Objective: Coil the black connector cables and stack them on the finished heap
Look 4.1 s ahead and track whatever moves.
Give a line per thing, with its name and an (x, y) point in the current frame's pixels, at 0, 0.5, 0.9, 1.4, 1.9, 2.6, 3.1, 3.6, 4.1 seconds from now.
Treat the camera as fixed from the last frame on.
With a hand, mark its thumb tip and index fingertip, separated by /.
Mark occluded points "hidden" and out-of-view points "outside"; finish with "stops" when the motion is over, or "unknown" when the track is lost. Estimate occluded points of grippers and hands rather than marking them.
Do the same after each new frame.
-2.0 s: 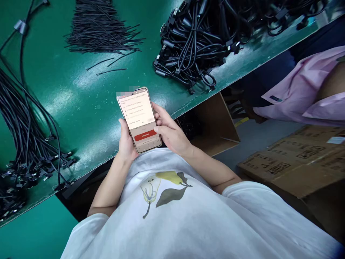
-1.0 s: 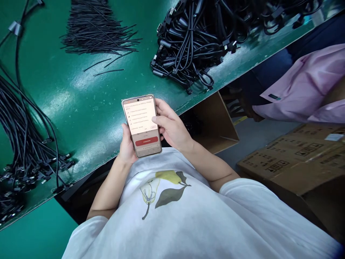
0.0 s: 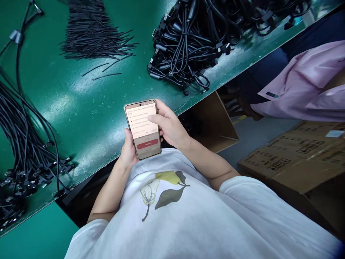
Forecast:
smartphone: (143, 129) (144, 129) (140, 127) (140, 127) (140, 127) (142, 127) (144, 128) (147, 129) (156, 131)
left hand: (122, 125)/(142, 115) (122, 124)/(143, 115) (117, 124)/(140, 114) (118, 124)/(141, 114) (119, 124)/(142, 114) (119, 123)/(144, 114) (122, 123)/(147, 114) (125, 122)/(150, 115) (137, 121)/(165, 119)
right hand: (148, 116)/(144, 106) (149, 116)/(144, 105) (152, 128)/(142, 99) (151, 129)/(143, 100) (153, 126)/(143, 101) (155, 123)/(146, 99) (157, 123)/(148, 100) (159, 122)/(150, 100) (194, 104)/(179, 98)

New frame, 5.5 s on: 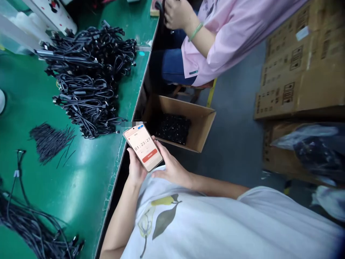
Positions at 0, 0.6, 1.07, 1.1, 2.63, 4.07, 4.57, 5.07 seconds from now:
left hand: (129, 145)/(149, 138) (131, 141)/(151, 133) (129, 143)/(148, 134) (129, 143)/(148, 134) (137, 142)/(152, 135) unknown
right hand: (149, 178)/(156, 140) (148, 168)/(157, 135) (146, 169)/(155, 135) (146, 169)/(155, 135) (153, 161)/(158, 135) outside unknown

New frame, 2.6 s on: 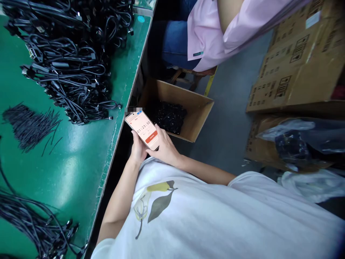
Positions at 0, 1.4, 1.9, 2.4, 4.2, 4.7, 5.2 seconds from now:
right hand: (148, 150)/(155, 122) outside unknown

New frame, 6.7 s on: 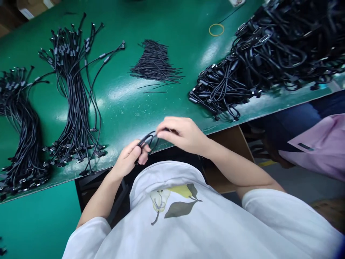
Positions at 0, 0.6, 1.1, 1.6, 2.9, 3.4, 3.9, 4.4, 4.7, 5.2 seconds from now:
black connector cable: (149, 139) (153, 140) (160, 150) (161, 142) (146, 128) (154, 128) (157, 135) (155, 128) (154, 135) (152, 133)
left hand: (141, 146)/(149, 148) (153, 147)/(153, 158) (164, 154)/(170, 159) (162, 141)/(165, 151) (145, 130)/(150, 127) (153, 138)/(157, 135) (155, 145)/(153, 146) (154, 143)/(162, 143) (148, 141)/(158, 142) (153, 139)/(156, 128)
right hand: (157, 137)/(155, 137) (161, 126)/(153, 134) (151, 128)/(149, 136) (167, 104)/(162, 126) (152, 132)/(149, 132) (147, 144)/(150, 142) (152, 147)/(157, 145) (156, 125)/(157, 132) (155, 131)/(158, 138) (156, 133)/(160, 140)

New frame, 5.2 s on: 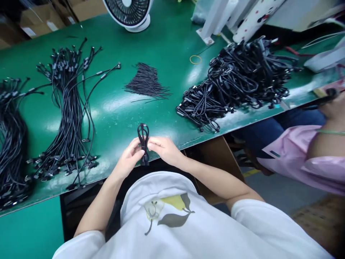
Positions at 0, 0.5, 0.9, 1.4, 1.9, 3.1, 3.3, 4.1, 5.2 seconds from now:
black connector cable: (144, 142) (146, 140) (145, 139) (146, 135) (147, 130) hidden hidden hidden hidden
black connector cable: hidden hidden hidden hidden hidden hidden hidden (10, 116) (97, 160)
left hand: (145, 148)/(148, 138) (146, 142)/(149, 139) (135, 130)/(143, 136) (139, 131)/(140, 137) (134, 131)/(134, 118) (72, 150)/(69, 143) (49, 153)/(52, 148) outside/(6, 131) (79, 171)/(89, 159)
right hand: (148, 143)/(151, 149) (147, 142)/(145, 135) (153, 141)/(154, 138) (153, 138)/(150, 130) (156, 132)/(152, 126) unknown

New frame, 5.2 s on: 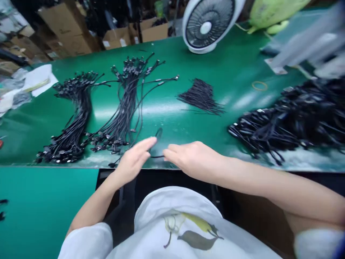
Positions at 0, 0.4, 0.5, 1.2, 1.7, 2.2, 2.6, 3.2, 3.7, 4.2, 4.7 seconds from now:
black connector cable: (157, 147) (166, 135) (163, 123) (182, 118) (200, 147) (200, 156) (203, 157) (206, 167) (209, 167) (185, 144) (187, 139)
left hand: (145, 150)/(149, 145) (144, 136)/(149, 143) (135, 129)/(144, 132) (169, 129)/(172, 128) (195, 142)/(193, 156) (198, 154)/(190, 169) (204, 154)/(197, 169) (208, 173)/(212, 177) (214, 173)/(214, 179) (187, 145)/(188, 146) (196, 144)/(192, 149)
right hand: (170, 154)/(174, 156) (212, 140)/(208, 138) (220, 141)/(212, 137) (219, 154)/(213, 154) (211, 129)/(202, 140) (206, 131)/(195, 139) (210, 128)/(195, 140) (202, 143)/(197, 148) (211, 127)/(197, 145) (196, 159)/(187, 146) (197, 154)/(193, 144)

